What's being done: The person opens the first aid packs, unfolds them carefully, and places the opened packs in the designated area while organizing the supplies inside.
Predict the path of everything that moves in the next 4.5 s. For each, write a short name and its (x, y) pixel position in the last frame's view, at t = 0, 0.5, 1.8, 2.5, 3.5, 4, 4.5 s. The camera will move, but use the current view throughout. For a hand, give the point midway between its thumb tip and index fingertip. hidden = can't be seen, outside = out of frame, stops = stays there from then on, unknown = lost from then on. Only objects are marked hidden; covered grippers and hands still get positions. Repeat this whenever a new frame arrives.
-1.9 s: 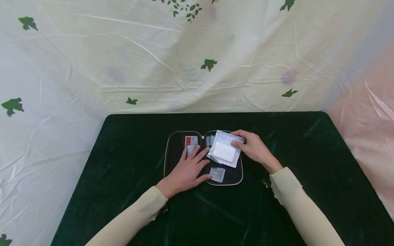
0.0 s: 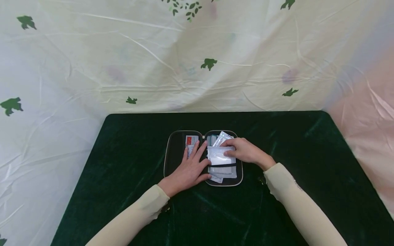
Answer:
long printed sachet: (222, 143) (222, 143) (222, 145) (221, 146) (224, 143) (227, 141) (232, 142)
right hand: (223, 151) (223, 157) (222, 142) (221, 144) (227, 137) (231, 137) (235, 138)

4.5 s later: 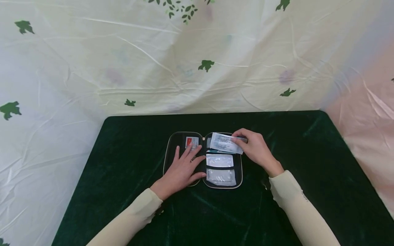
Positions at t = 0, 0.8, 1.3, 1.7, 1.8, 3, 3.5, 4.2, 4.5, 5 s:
long printed sachet: (227, 143) (222, 151) (223, 153) (223, 156) (222, 156) (222, 159) (221, 161) (222, 165) (221, 170) (222, 173)
left hand: (206, 166) (205, 165) (215, 171) (215, 171) (215, 171) (213, 167) stops
right hand: (233, 139) (229, 146) (227, 147) (227, 149) (227, 149) (225, 153) (225, 156) (224, 157) (224, 161) (225, 160)

